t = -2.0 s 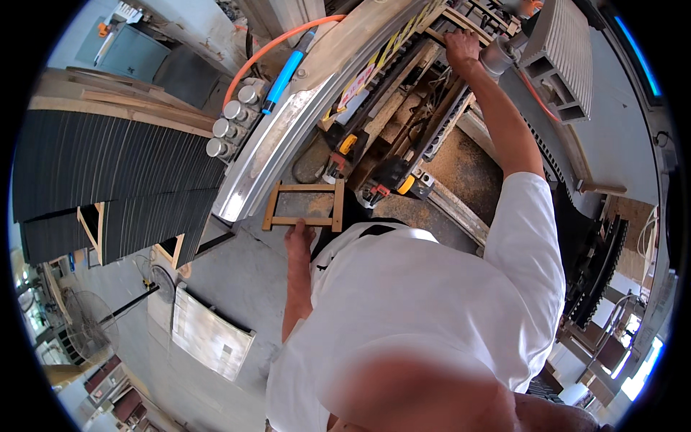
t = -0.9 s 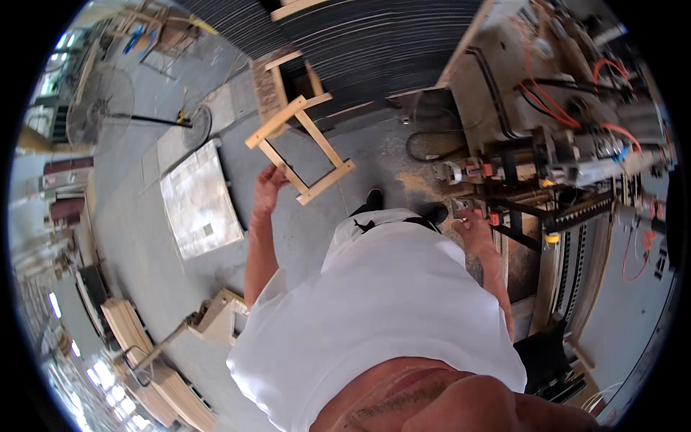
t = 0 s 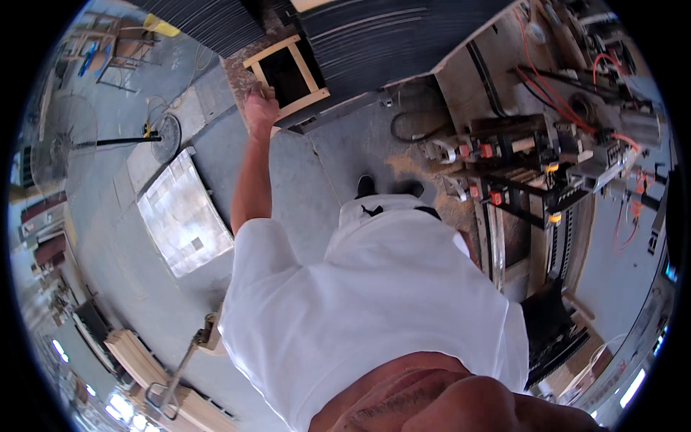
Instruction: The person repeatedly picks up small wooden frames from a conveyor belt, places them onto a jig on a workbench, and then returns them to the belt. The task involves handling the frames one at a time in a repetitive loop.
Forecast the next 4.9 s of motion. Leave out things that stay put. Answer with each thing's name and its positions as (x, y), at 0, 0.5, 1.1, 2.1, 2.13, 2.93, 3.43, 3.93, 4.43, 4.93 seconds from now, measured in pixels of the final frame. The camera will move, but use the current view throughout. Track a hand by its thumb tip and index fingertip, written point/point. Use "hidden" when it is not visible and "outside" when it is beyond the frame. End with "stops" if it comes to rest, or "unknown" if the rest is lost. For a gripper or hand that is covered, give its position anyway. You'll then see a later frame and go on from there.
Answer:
small wooden frame: (286, 78) (293, 90) stops
small wooden frame: hidden hidden hidden (609, 144) (608, 143) (547, 189) (500, 163) (472, 166) (454, 164) (336, 146)
small wooden frame: hidden (502, 378) (523, 367) (601, 256) (602, 254) (602, 163) (610, 155) (610, 149) (608, 153) (616, 167)
left hand: (269, 85)/(263, 80) (412, 166)/(411, 165) (428, 166)/(427, 164) (598, 154)/(595, 156) (597, 154)/(595, 155) (511, 182)/(506, 183) (465, 164)/(462, 165) (444, 169)/(442, 170) (433, 165)/(431, 165) (304, 159)/(306, 155)
right hand: (452, 226)/(449, 226) (546, 314)/(552, 315) (507, 364)/(510, 367) (578, 266)/(585, 262) (580, 264)/(586, 259) (589, 167)/(590, 160) (598, 157)/(597, 153) (600, 155)/(598, 152) (604, 151)/(603, 152) (606, 163)/(608, 159)

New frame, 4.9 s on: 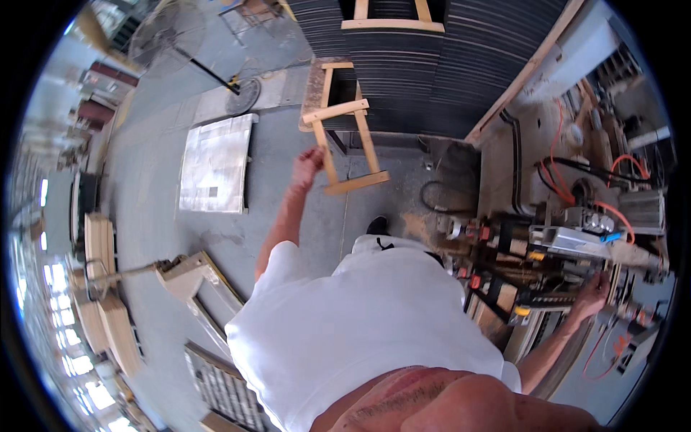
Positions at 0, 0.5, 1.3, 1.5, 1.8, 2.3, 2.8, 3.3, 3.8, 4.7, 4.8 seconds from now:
small wooden frame: (345, 148) (321, 95) (340, 83) (340, 94) stops
small wooden frame: (613, 287) (613, 287) (613, 287) (613, 287) (613, 287) (613, 287) (613, 287) (613, 287) (600, 274) (479, 238) (473, 231)
small wooden frame: hidden hidden hidden hidden hidden outside outside (555, 379) (573, 347) (602, 279) (606, 276)
left hand: (321, 151)/(325, 151) (302, 91)/(306, 92) (345, 120)/(349, 106) (346, 120)/(350, 107) (349, 117)/(350, 103) (432, 226)/(440, 223) (459, 241)/(463, 240) (583, 283)/(577, 281) (589, 269)/(586, 270) (446, 227)/(442, 229) (442, 222)/(438, 224)
right hand: (598, 273)/(602, 271) (452, 281)/(455, 278) (428, 288)/(430, 287) (428, 290)/(429, 290) (437, 312)/(438, 315) outside outside (533, 385)/(541, 383) (553, 356)/(561, 351) (590, 282)/(589, 279) (594, 281)/(593, 278)

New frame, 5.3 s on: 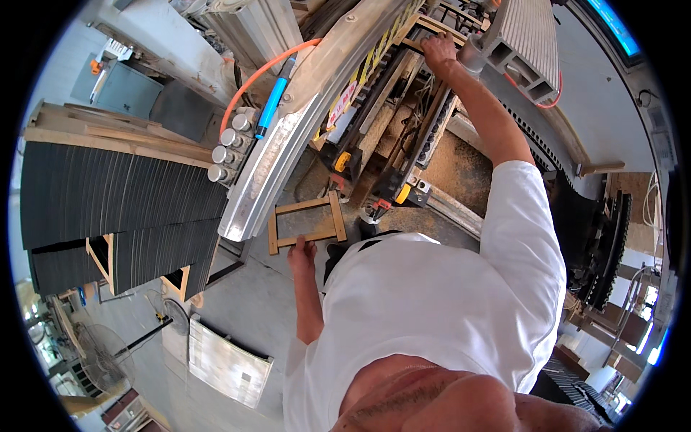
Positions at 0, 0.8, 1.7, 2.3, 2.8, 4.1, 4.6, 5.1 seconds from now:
small wooden frame: (307, 222) (298, 237) (186, 315) (175, 263) (171, 280) stops
small wooden frame: (434, 37) (432, 35) hidden hidden hidden (429, 44) (429, 44) (409, 36)
small wooden frame: hidden hidden hidden hidden hidden (522, 323) (498, 171) (497, 158)
left hand: (301, 237)/(303, 239) (296, 250)/(298, 252) (187, 330)/(192, 325) (168, 275)/(167, 276) (196, 275)/(186, 268) (318, 245)/(320, 236) (414, 103)/(416, 106) (426, 46)/(433, 46)
right hand: (431, 50)/(427, 47) (432, 50)/(429, 48) (332, 262)/(329, 250) (384, 270)/(387, 264) (366, 257)/(367, 250) (502, 332)/(514, 326) (485, 206)/(490, 194) (490, 194)/(492, 182)

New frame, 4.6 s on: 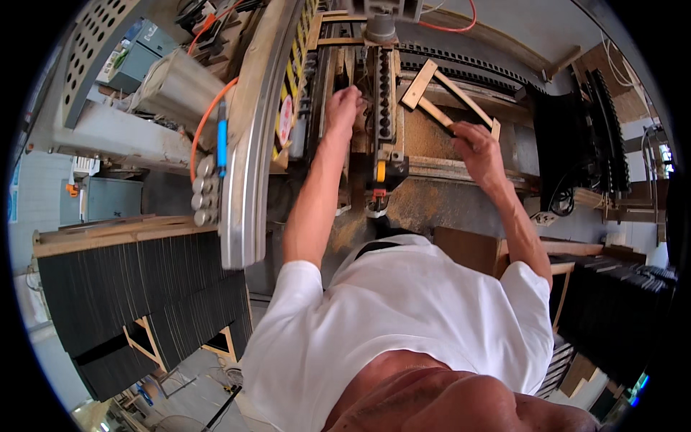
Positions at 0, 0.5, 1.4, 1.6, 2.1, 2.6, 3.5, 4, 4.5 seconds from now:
small wooden frame: (339, 30) (320, 35) (320, 217) (311, 226) (309, 239) (315, 247) (264, 358) (216, 344) (215, 343)
small wooden frame: (451, 105) (445, 92) (343, 39) (340, 30) (340, 26) (339, 28) hidden hidden hidden
left hand: (352, 89)/(356, 91) (339, 35)/(345, 32) (315, 238)/(321, 238) (308, 246)/(315, 245) (309, 252)/(316, 252) (319, 256)/(325, 256) (275, 368)/(275, 363) (215, 351)/(217, 348) (217, 354)/(222, 350)
right hand: (458, 142)/(456, 129) (456, 129)/(452, 117) (349, 59)/(349, 60) (346, 46)/(345, 47) (344, 38)/(339, 38) (346, 37)/(341, 36) (303, 109)/(300, 96) (373, 251)/(370, 244) (371, 252)/(371, 250)

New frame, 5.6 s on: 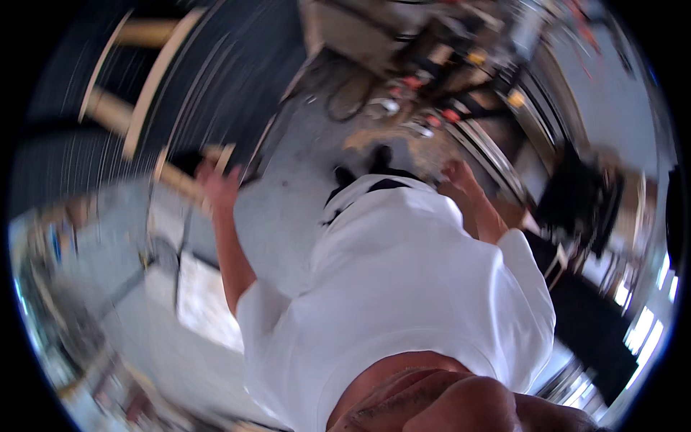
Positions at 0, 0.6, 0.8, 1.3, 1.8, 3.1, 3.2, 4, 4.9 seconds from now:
small wooden frame: hidden hidden hidden (553, 14) hidden (425, 96) (424, 97) (404, 113) (246, 222)
small wooden frame: hidden (550, 278) (549, 279) (599, 154) (579, 104) (527, 1) (526, 1) (525, 1) hidden
left hand: (235, 167)/(216, 159) (398, 139)/(398, 127) (404, 132)/(405, 123) (512, 63)/(509, 59) (513, 4)/(518, 10) (392, 122)/(391, 126) (391, 122)/(390, 125) (385, 132)/(384, 136) (240, 250)/(244, 243)
right hand: (449, 171)/(449, 170) (542, 276)/(546, 277) (541, 279)/(546, 279) (587, 170)/(593, 165) (574, 126)/(577, 118) (522, 12)/(519, 9) (522, 12)/(518, 8) (521, 9)/(516, 5) (501, 64)/(499, 53)

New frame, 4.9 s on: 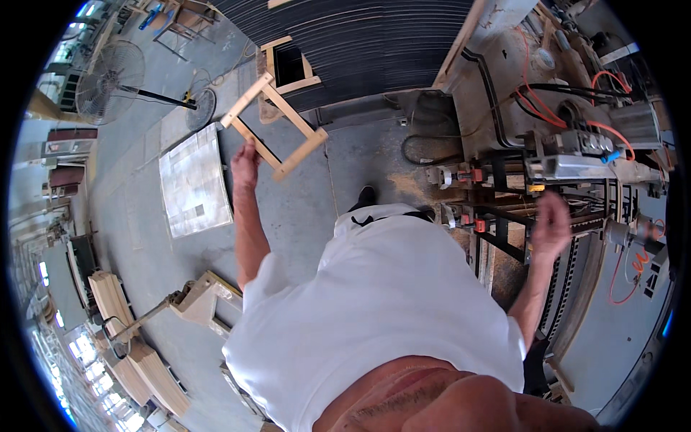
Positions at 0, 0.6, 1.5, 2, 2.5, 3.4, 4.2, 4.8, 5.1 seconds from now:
small wooden frame: (274, 126) (293, 63) (295, 72) stops
small wooden frame: hidden hidden hidden hidden hidden (578, 204) (469, 184) (451, 181) (446, 183)
small wooden frame: hidden hidden hidden (428, 405) (545, 358) (595, 249) (611, 197) stops
left hand: (250, 141)/(258, 141) (273, 62)/(273, 63) (402, 177)/(403, 176) (415, 188)/(416, 186) (522, 215)/(521, 216) (566, 207)/(562, 211) (457, 187)/(452, 191) (441, 186)/(437, 191) (438, 189)/(434, 193)
right hand: (544, 201)/(549, 191) (441, 255)/(443, 256) (488, 380)/(495, 386) (417, 399)/(420, 404) (523, 361)/(531, 361) (577, 264)/(583, 257) (600, 202)/(599, 200) (602, 202)/(604, 195) (603, 200)/(604, 195)

